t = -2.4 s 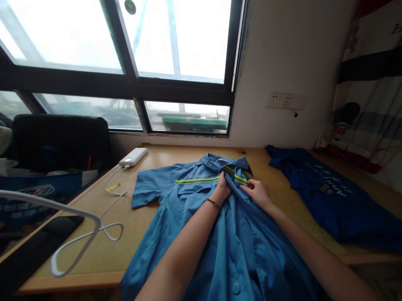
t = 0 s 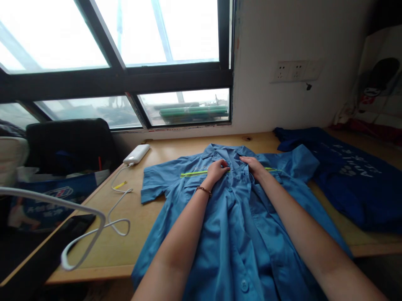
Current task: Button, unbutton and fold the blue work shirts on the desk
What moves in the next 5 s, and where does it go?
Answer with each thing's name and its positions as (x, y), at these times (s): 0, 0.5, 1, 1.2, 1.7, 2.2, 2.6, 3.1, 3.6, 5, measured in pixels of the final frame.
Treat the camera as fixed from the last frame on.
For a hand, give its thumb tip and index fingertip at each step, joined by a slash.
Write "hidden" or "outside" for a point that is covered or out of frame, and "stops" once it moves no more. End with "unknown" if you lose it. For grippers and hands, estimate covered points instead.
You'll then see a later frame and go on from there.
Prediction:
left hand: (229, 169)/(227, 167) (228, 167)/(225, 167) (229, 166)/(227, 166) (230, 167)/(228, 166) (233, 168)/(230, 167) (228, 164)/(226, 163) (227, 165)/(225, 164) (231, 164)/(226, 167) (225, 164)/(223, 161) (226, 164)/(221, 157)
right hand: (237, 160)/(236, 163) (234, 165)/(235, 163) (235, 160)/(232, 161) (231, 163)/(229, 163) (236, 161)/(232, 159) (235, 164)/(232, 163) (233, 165)/(229, 163) (229, 168)/(229, 167) (228, 167)/(227, 160) (231, 174)/(231, 170)

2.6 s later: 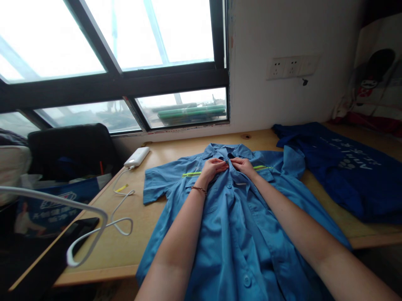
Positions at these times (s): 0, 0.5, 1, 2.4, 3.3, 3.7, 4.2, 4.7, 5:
light blue work shirt with neon stripe: (236, 212) (235, 212) (235, 212) (235, 208) (233, 204) (233, 204) (233, 206) stops
left hand: (226, 163)/(224, 163) (229, 162)/(225, 166) (224, 163)/(222, 160) (225, 162)/(219, 156) (222, 159)/(219, 153) (222, 161)/(219, 158) (230, 181)/(227, 179) (225, 177)/(224, 176) (225, 178)/(224, 177)
right hand: (231, 163)/(228, 162) (228, 167)/(228, 166) (227, 166)/(226, 159) (230, 172)/(230, 168) (228, 185)/(236, 183) (233, 172)/(232, 170) (235, 169)/(233, 168) (230, 174)/(229, 174) (232, 172)/(228, 174)

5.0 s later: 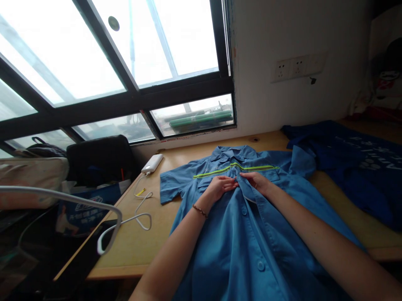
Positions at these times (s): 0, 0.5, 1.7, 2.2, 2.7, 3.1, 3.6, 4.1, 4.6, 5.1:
light blue work shirt with neon stripe: (244, 212) (245, 211) (244, 210) (243, 209) (245, 202) (245, 204) (247, 203) (247, 205) (247, 203) (245, 199)
left hand: (234, 181)/(233, 180) (234, 180)/(232, 179) (234, 183)/(230, 175) (237, 181)/(230, 174) (239, 167)/(234, 161) (237, 169)/(232, 161) (243, 183)/(244, 182) (244, 201)/(243, 198) (241, 189)/(238, 186) (232, 184)/(233, 183)
right hand: (240, 175)/(236, 177) (241, 174)/(238, 176) (238, 183)/(235, 176) (238, 181)/(236, 176) (249, 188)/(246, 184) (240, 185)/(243, 186) (250, 182)/(249, 178) (250, 191)/(247, 185) (241, 192)/(243, 185) (241, 181)/(243, 176)

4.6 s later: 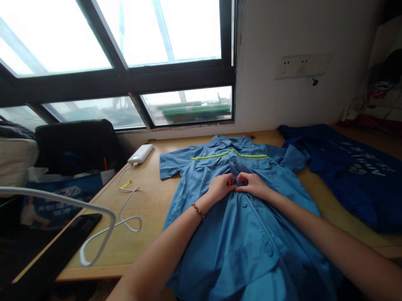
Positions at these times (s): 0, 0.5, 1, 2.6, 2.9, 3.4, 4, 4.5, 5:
left hand: (236, 188)/(233, 184) (227, 181)/(229, 181) (226, 182)/(228, 177) (243, 188)/(247, 184) (241, 186)/(240, 185) (233, 173)/(230, 172) (236, 172)/(234, 171) stops
right hand: (237, 190)/(239, 183) (238, 179)/(239, 174) (243, 170)/(244, 166) (255, 162)/(254, 158) (251, 164)/(250, 158) (241, 175)/(238, 166) (241, 169)/(241, 164) (241, 170)/(240, 166) (242, 167)/(240, 165)

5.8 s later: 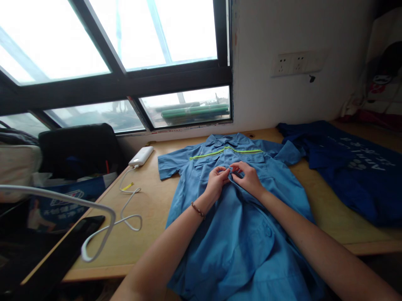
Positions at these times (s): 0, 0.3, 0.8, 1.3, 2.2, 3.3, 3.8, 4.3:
right hand: (234, 174)/(230, 168) (233, 175)/(231, 167) (236, 173)/(234, 167) (235, 173)/(232, 170) (231, 177)/(230, 174) (235, 174)/(236, 169) (234, 175)/(233, 172) (242, 188)/(243, 185)

